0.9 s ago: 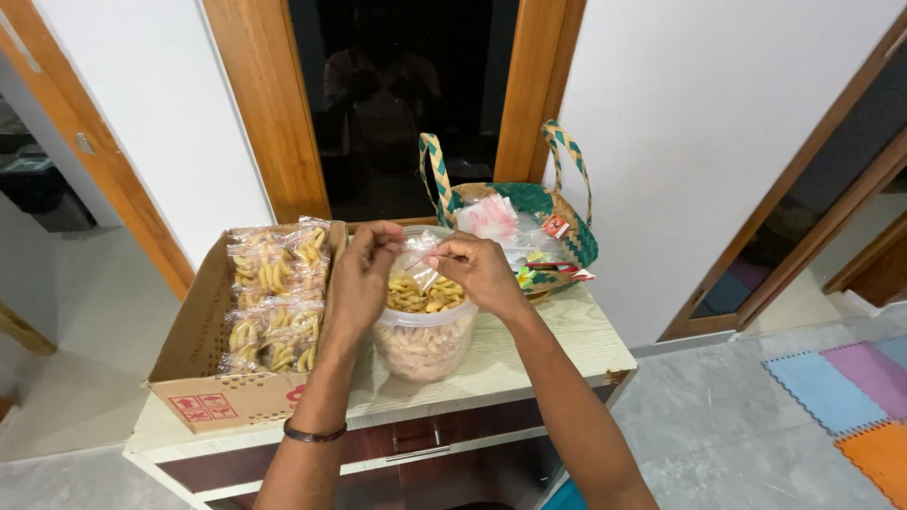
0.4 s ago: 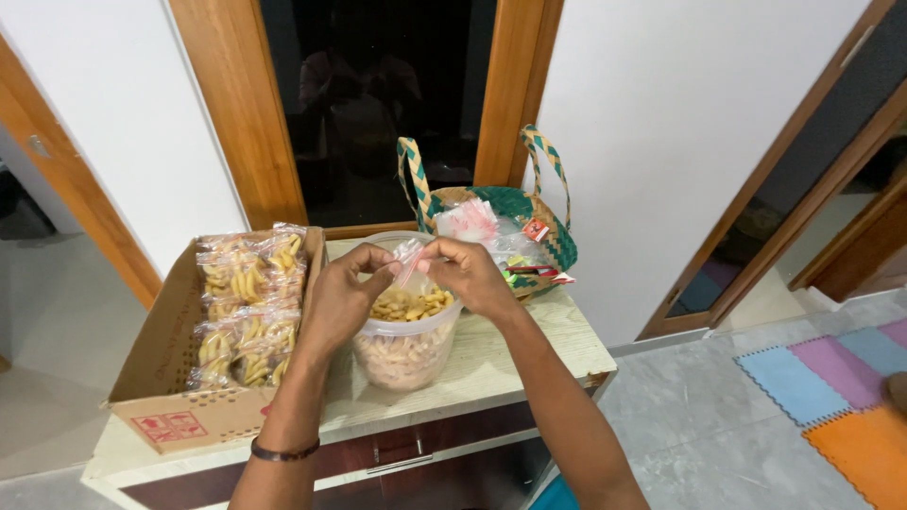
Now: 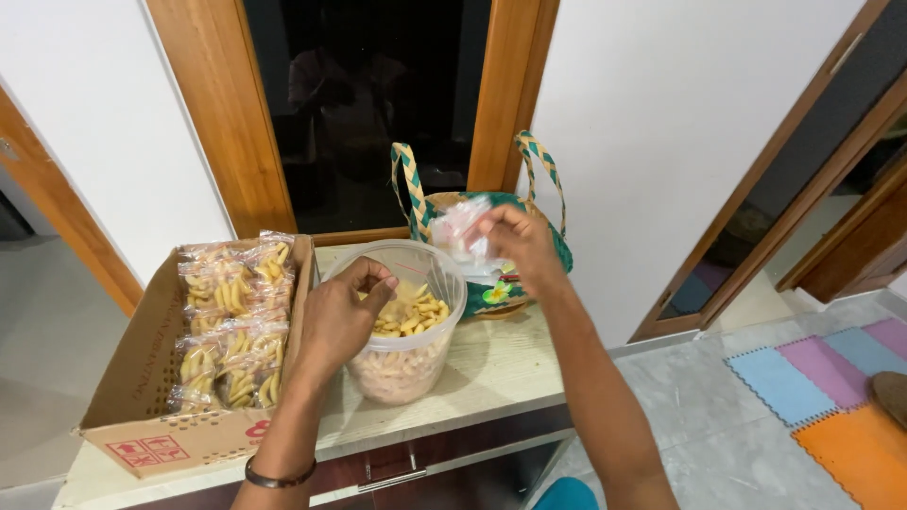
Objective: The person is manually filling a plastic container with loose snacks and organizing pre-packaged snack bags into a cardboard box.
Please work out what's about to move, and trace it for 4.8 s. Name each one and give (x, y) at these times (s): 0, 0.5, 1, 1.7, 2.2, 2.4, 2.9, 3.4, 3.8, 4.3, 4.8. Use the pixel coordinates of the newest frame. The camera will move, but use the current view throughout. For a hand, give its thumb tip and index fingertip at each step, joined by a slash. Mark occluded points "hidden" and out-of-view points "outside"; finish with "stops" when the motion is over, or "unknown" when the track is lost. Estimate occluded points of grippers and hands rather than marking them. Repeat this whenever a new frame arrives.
small clear plastic bag: (398, 299) (401, 312) (401, 314) (399, 295) (391, 281) (401, 277) (394, 280) (394, 282) (392, 282) (396, 276) (401, 275)
left hand: (396, 288)/(395, 287) (397, 299)/(397, 301) (398, 296)/(394, 301) (390, 290)/(391, 287) (376, 268)/(373, 267) (394, 254)/(387, 264) (386, 252)/(396, 282) (392, 261)/(395, 278) (387, 259)/(398, 271) stops
right hand: (475, 223)/(475, 221) (541, 234)/(539, 233) (535, 262)/(543, 250) (411, 290)/(386, 241) (409, 267)/(407, 263) (402, 257)/(406, 254) (393, 260)/(390, 258) (396, 263)/(392, 258) (386, 276)/(391, 254) (401, 259)/(391, 253) (406, 255)/(394, 257)

